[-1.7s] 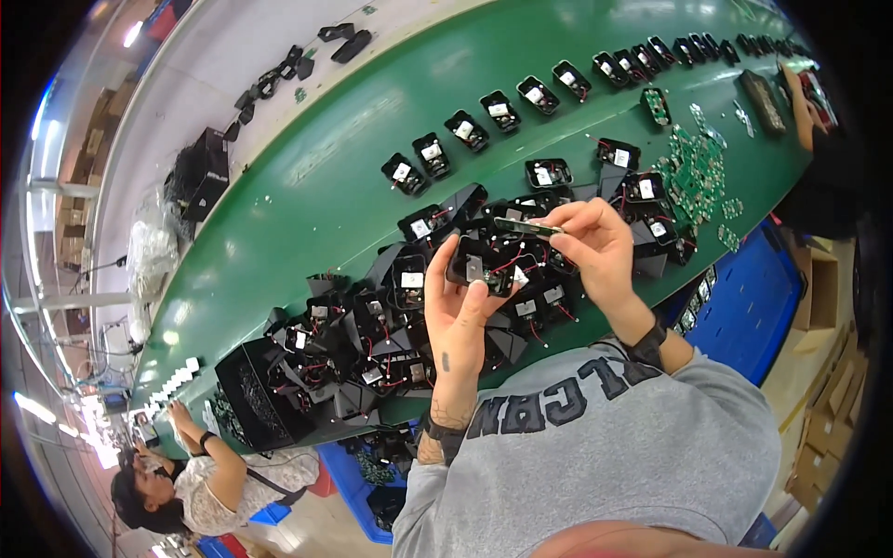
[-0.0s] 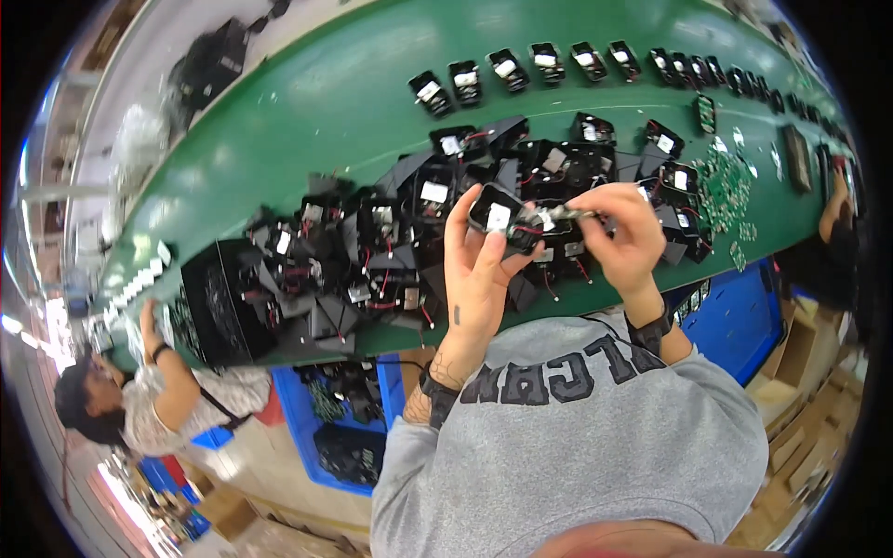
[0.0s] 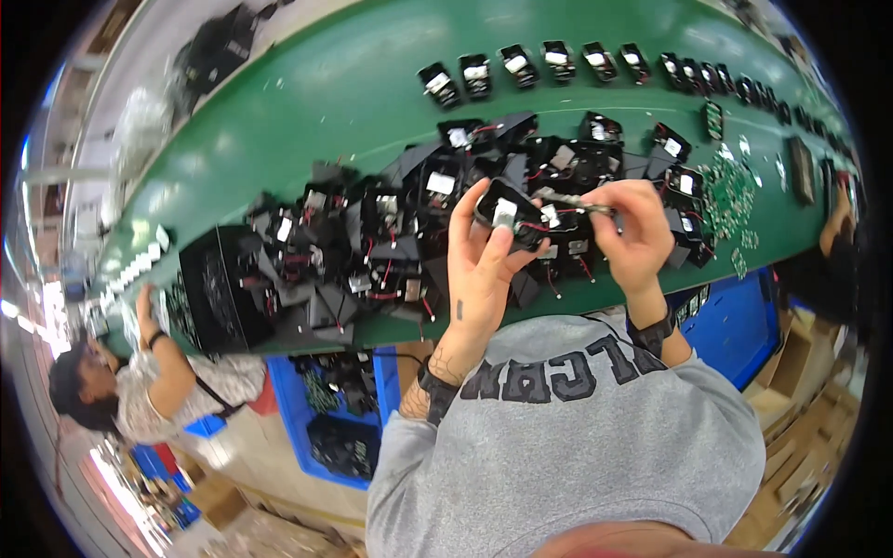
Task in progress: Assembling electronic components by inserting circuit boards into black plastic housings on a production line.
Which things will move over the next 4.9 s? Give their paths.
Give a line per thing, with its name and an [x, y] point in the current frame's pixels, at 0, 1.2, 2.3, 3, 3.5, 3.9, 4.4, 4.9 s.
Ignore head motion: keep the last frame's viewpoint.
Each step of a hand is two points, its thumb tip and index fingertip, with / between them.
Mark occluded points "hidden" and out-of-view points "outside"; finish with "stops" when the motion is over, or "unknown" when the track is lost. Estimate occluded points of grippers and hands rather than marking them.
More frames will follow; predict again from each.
black plastic housing: [511, 215] [456, 356] [481, 315] [468, 341] [482, 324] [476, 318] [494, 305] [540, 309]
green circuit board: [572, 202] [488, 319] [515, 286] [484, 349] [502, 334] [478, 327] [500, 312] [551, 314]
left hand: [506, 228]/[484, 180] [463, 357]/[457, 319] [475, 315]/[474, 278] [473, 359]/[458, 308] [477, 347]/[464, 288] [471, 342]/[458, 279] [493, 320]/[487, 269] [531, 320]/[532, 265]
right hand: [589, 220]/[594, 202] [505, 302]/[493, 301] [549, 276]/[544, 270] [516, 366]/[510, 373] [526, 356]/[525, 358] [500, 358]/[496, 360] [513, 342]/[512, 337] [559, 337]/[560, 331]

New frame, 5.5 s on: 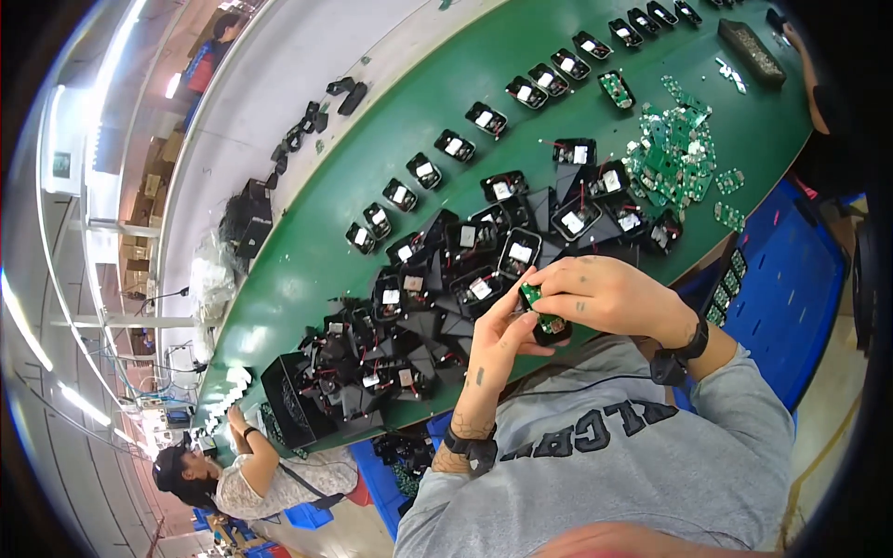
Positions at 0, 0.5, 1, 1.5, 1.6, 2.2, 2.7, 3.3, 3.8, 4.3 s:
black plastic housing: [546, 315] [508, 286] [498, 305] [506, 300] [503, 295] [511, 301] [579, 112] [595, 110] stops
green circuit board: [543, 310] [503, 286] [497, 302] [502, 301] [505, 296] [509, 302] [579, 112] [595, 108] stops
black plastic housing: [360, 237] [360, 237] [360, 237] [360, 237] [360, 237] [360, 237] [360, 237] [336, 241] [439, 330] [481, 304]
left hand: [528, 314]/[527, 276] [497, 293]/[505, 243] [511, 321]/[475, 259] [513, 320]/[474, 257] [511, 314]/[474, 258] [513, 322]/[472, 266] [428, 347]/[416, 297] [335, 239]/[329, 228] [418, 345]/[419, 291] [477, 327]/[467, 271]
right hand: [562, 316]/[546, 305] [519, 287]/[509, 276] [507, 300]/[498, 299] [507, 307]/[508, 296] [511, 295]/[503, 266] [504, 304]/[486, 272] [576, 108]/[564, 89] [654, 110]/[650, 102] [668, 171]/[675, 153] [619, 205]/[626, 204]

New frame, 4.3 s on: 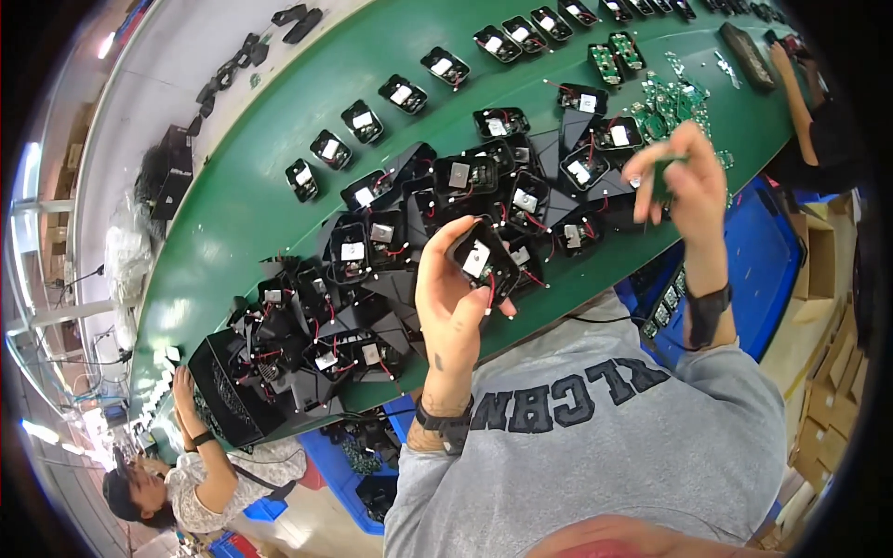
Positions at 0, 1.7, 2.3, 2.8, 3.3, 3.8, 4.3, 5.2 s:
black plastic housing: [484, 261] [485, 263] [482, 269] [488, 271] [499, 275] [512, 280] [536, 304] [526, 210]
green circuit board: [664, 181] [515, 259] [523, 281] [526, 280] [515, 278] [516, 283] [540, 308] [526, 211]
left hand: [489, 290]/[470, 218] [511, 281]/[485, 223] [505, 285]/[472, 228] [508, 286]/[475, 228] [510, 307]/[485, 226] [532, 308]/[483, 227] [551, 342]/[488, 242] [527, 239]/[479, 169]
right hand: [664, 162]/[662, 163] [531, 253]/[523, 226] [532, 268]/[526, 246] [541, 270]/[539, 243] [529, 270]/[520, 239] [529, 275]/[506, 241] [554, 304]/[520, 262] [541, 210]/[513, 166]

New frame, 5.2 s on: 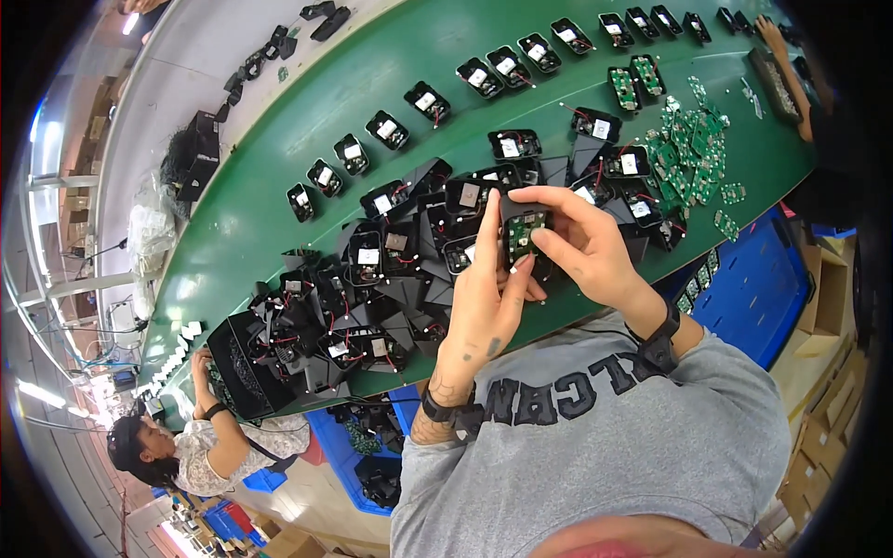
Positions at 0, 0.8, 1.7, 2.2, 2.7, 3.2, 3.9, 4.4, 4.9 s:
black plastic housing: [525, 234] [470, 245] [471, 266] [485, 271] [485, 269] [492, 271] [485, 266] [483, 265] [491, 269]
green circuit board: [525, 236] [471, 245] [473, 266] [484, 270] [483, 269] [490, 271] hidden hidden hidden
left hand: [524, 260]/[485, 193] [478, 267]/[452, 211] [486, 277]/[454, 225] [488, 275]/[473, 241] [487, 274]/[465, 242] [495, 279]/[482, 248] [501, 274]/[468, 246] [502, 274]/[466, 246] [508, 278]/[473, 248]
right hand: [537, 236]/[516, 194] [482, 272]/[462, 240] [499, 267]/[505, 259] [506, 275]/[505, 270] [511, 294]/[508, 283] [508, 289]/[519, 278] [507, 270]/[517, 267] [509, 269]/[516, 265] [516, 272]/[520, 262]

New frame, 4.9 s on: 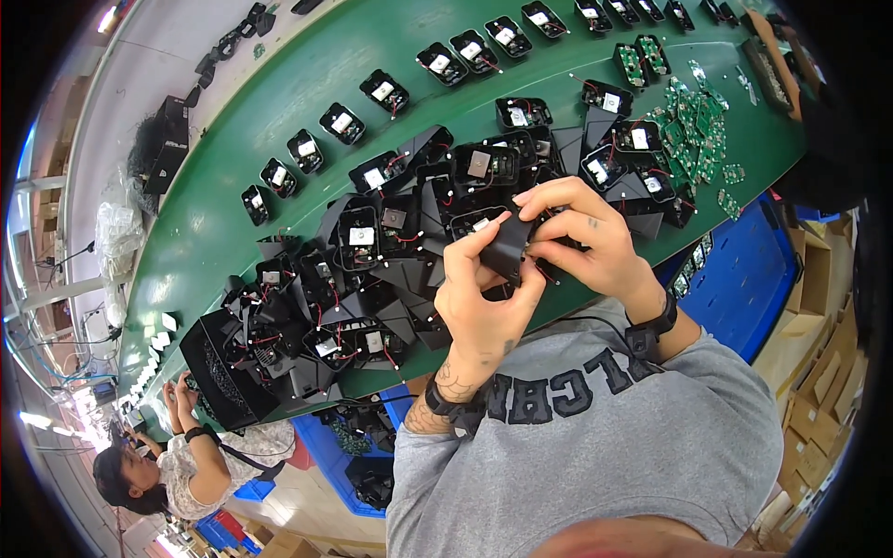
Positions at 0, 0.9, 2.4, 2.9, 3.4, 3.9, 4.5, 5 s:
left hand: [526, 256]/[489, 223] [536, 260]/[498, 224] [528, 270]/[490, 226] [530, 277]/[494, 233] [537, 280]/[502, 239] [538, 280]/[505, 240] [520, 277]/[483, 236] [527, 276]/[494, 234]
right hand: [535, 249]/[542, 238] [542, 255]/[562, 248] [544, 238]/[544, 234] [542, 244]/[558, 241] [547, 246]/[564, 244] [547, 248]/[557, 247] [541, 248]/[544, 244] [544, 243]/[552, 241]

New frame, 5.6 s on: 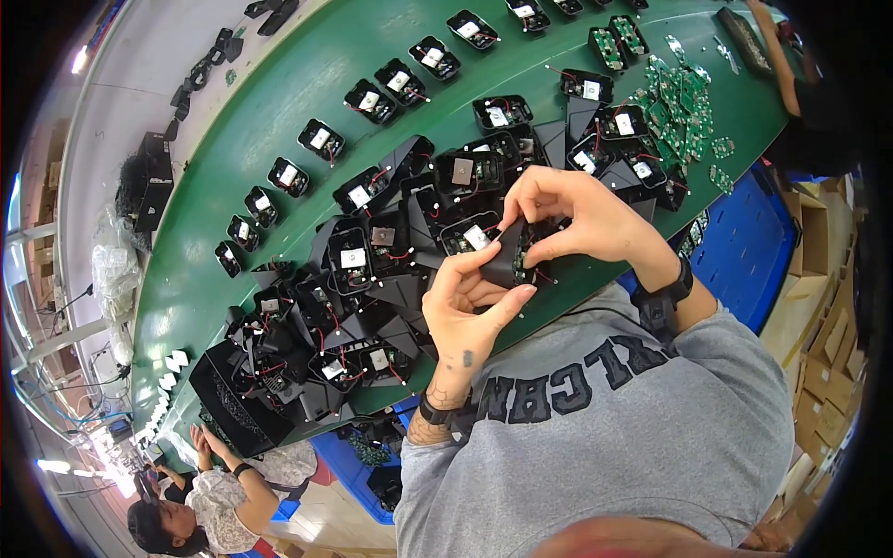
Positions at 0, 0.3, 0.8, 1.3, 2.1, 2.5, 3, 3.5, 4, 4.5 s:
black plastic housing: [507, 254] [495, 277] [495, 275] [483, 264] [197, 249] [208, 316] [202, 311] [197, 305] stops
green circuit board: [523, 255] [494, 275] [498, 272] [490, 267] hidden hidden hidden [197, 304] stops
black plastic housing: [229, 258] [229, 258] [229, 258] [229, 258] [229, 258] [229, 258] [168, 258] [140, 253] [199, 399] [289, 444]
left hand: [524, 288]/[489, 245] [460, 285]/[475, 254] [479, 288]/[466, 250] [492, 293]/[463, 248] [190, 245]/[193, 236] [199, 307]/[200, 292] [227, 259]/[223, 243] [165, 292]/[156, 277] [193, 433]/[170, 397] [276, 471]/[241, 454]
right hand: [532, 260]/[541, 228] [535, 277]/[518, 251] [523, 267]/[526, 256] [509, 260]/[499, 220] outside [757, 481]/[738, 494] [792, 270]/[798, 245] [764, 137]/[767, 106] [675, 93]/[672, 62] [717, 71]/[710, 51]

